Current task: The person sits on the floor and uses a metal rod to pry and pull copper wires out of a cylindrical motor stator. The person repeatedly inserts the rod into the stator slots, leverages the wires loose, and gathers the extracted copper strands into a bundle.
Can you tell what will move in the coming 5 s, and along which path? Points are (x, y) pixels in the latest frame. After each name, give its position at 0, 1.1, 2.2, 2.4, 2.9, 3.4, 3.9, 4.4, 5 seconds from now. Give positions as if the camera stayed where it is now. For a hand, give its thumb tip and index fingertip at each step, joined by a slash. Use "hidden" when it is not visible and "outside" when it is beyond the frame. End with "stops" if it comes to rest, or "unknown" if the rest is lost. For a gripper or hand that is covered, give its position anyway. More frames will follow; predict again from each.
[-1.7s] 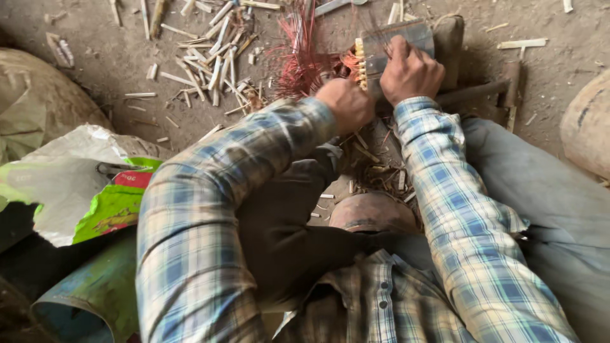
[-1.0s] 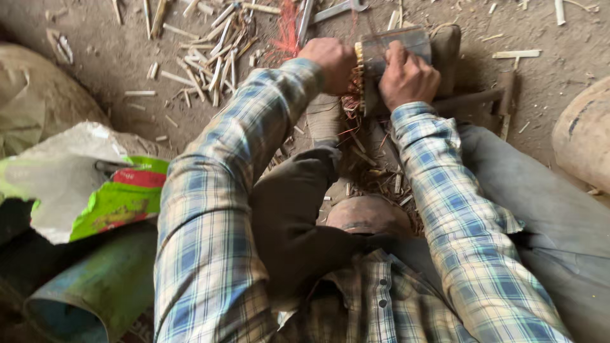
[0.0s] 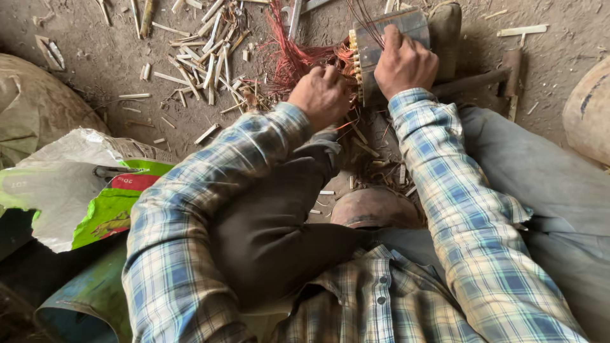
cylindrical motor stator: (389, 51) (386, 47) (381, 61) (391, 79) (391, 79) (391, 79) (391, 61) stops
bundle of copper wire strands: (374, 32) (370, 35) (410, 22) (406, 34) (521, 104) (498, 60) (457, 53) (445, 62) (447, 54)
left hand: (332, 104)/(332, 94) (341, 97)/(338, 94) (89, 76)/(76, 118) (302, 69)/(316, 81) (443, 60)/(447, 48) (325, 80)/(322, 79) (332, 94)/(326, 90) stops
right hand: (394, 36)/(392, 34) (387, 38)/(387, 35) (389, 15)/(382, 26) (423, 39)/(386, 55) outside/(568, 98) (491, 56)/(481, 62) (384, 32)/(392, 40) (387, 41)/(388, 44) (381, 37)/(385, 45)

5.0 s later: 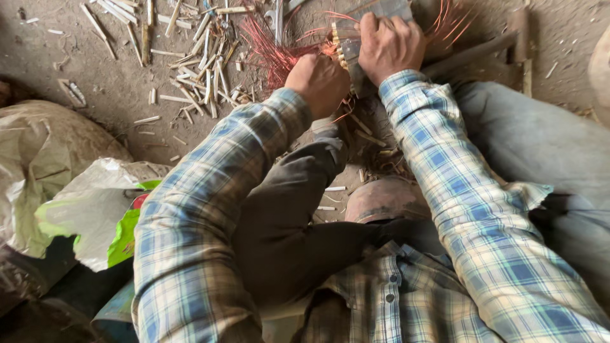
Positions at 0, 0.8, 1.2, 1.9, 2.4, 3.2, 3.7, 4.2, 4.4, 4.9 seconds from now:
bundle of copper wire strands: (440, 27) (441, 18) (444, 21) (437, 19) outside (432, 80) (391, 50) (397, 55) (399, 58) (400, 16)
left hand: (332, 87)/(323, 89) (323, 92)/(318, 97) (331, 101)/(326, 102) (150, 99)/(152, 113) (249, 91)/(251, 111) (315, 67)/(308, 80) (328, 81)/(318, 83) (323, 87)/(330, 85) (312, 68)/(321, 72) (295, 64)/(301, 66)
right hand: (367, 21)/(373, 29) (368, 24)/(376, 36) (372, 18)/(379, 38) (373, 10)/(378, 20) outside (435, 27)/(434, 46) outside/(384, 11) unknown

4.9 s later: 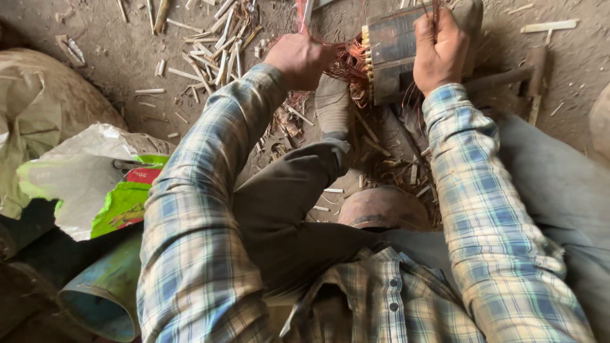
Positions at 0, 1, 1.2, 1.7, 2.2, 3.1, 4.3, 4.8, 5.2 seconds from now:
cylindrical motor stator: (400, 55) (405, 83) (405, 83) (405, 83) (394, 60) (400, 54) stops
bundle of copper wire strands: (434, 33) (506, 16) (523, 72) (535, 52) (415, 19) (432, 10) (483, 38) (492, 68) (411, 24)
left hand: (318, 62)/(323, 64) (286, 67)/(283, 81) (466, 77)/(464, 62) (373, 60)/(367, 66) (342, 84)/(328, 85) (342, 63)/(336, 75) (446, 83)/(441, 73) (353, 80)/(346, 77) (348, 90)/(342, 85)
right hand: (423, 15)/(420, 24) (477, 24)/(451, 34) (546, 74)/(507, 61) (532, 34)/(506, 53) (406, 12)/(408, 23) (421, 8)/(419, 20) (490, 28)/(462, 32) (477, 44)/(479, 60) (396, 34)/(408, 35)

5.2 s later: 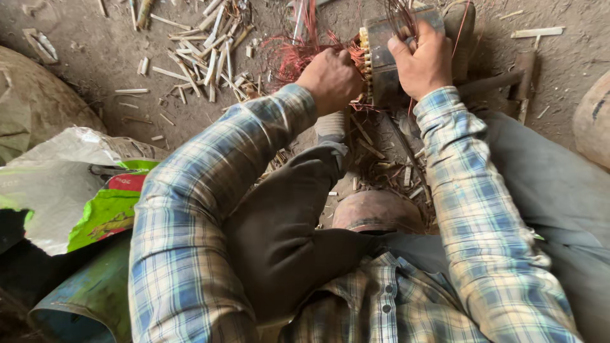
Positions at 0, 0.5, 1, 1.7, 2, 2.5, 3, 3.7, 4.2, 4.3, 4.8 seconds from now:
cylindrical motor stator: (400, 57) (400, 56) (400, 58) (399, 61) (398, 58) (400, 59) (398, 60) (399, 58) (392, 65) (402, 88) hidden
bundle of copper wire strands: (406, 29) (404, 27) (403, 25) (410, 27) (409, 27) (406, 24) (408, 24) (406, 22) (416, 1) (428, 6) outside
left hand: (342, 93)/(335, 88) (355, 95)/(354, 90) (336, 61)/(326, 65) (348, 75)/(337, 78) (344, 95)/(340, 96) (331, 111)/(300, 96) (330, 102)/(311, 91) (305, 98)/(296, 98) outside/(9, 136) (9, 104)/(31, 110) outside/(587, 18)
right hand: (392, 38)/(403, 39) (389, 41)/(399, 39) (389, 41)/(399, 40) (394, 37)/(403, 36) (394, 38)/(402, 35) (392, 37)/(399, 36) (394, 35)/(401, 38) (392, 34)/(400, 33) (401, 10)/(397, 21) (417, 6)/(410, 15) outside

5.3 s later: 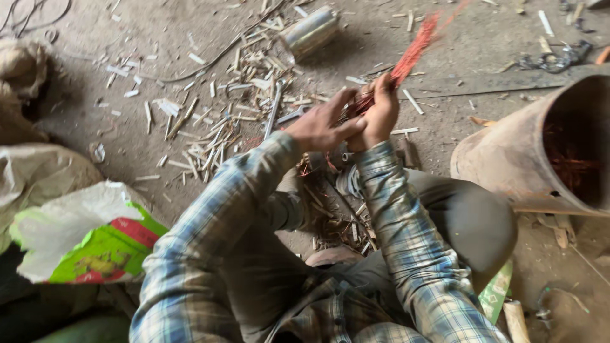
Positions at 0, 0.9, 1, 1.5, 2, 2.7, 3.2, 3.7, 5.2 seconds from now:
bundle of copper wire strands: (383, 88) (380, 113) (374, 117) (336, 106) (363, 104) (333, 99) (283, 85) (267, 100) (336, 159)
left hand: (364, 123)/(354, 94) (345, 145)/(330, 150) (344, 148)/(329, 150) (303, 94)/(303, 85) (326, 80)/(309, 64) (326, 91)/(327, 83) (306, 80)/(301, 74) (280, 79)/(287, 89) (329, 165)/(318, 165)
right hand: (389, 76)/(375, 88) (399, 76)/(381, 72) (384, 85)/(370, 82) (340, 108)/(331, 108) (380, 94)/(354, 95) (365, 86)/(350, 78) (325, 131)/(389, 59) (270, 174)/(280, 108) (333, 152)/(331, 123)

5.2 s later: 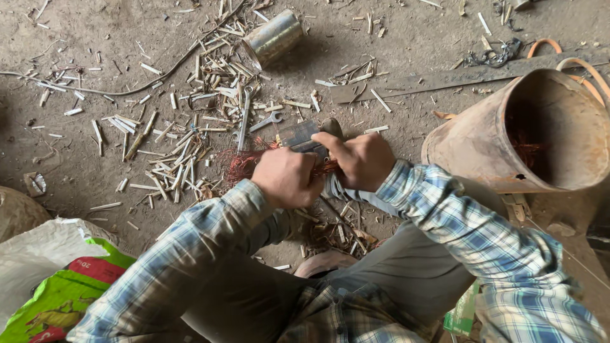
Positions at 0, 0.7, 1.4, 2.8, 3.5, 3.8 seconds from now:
bundle of copper wire strands: (326, 167) (341, 158) (316, 125) (387, 117) hidden hidden
left hand: (319, 174)/(307, 175) (350, 180)/(342, 182) (340, 137)/(335, 100) (331, 133)/(318, 90) (288, 175)/(273, 158) (300, 173)/(274, 161)
right hand: (322, 160)/(318, 131) (333, 174)/(337, 114) (343, 121)/(368, 80) (387, 138)/(435, 86) unknown

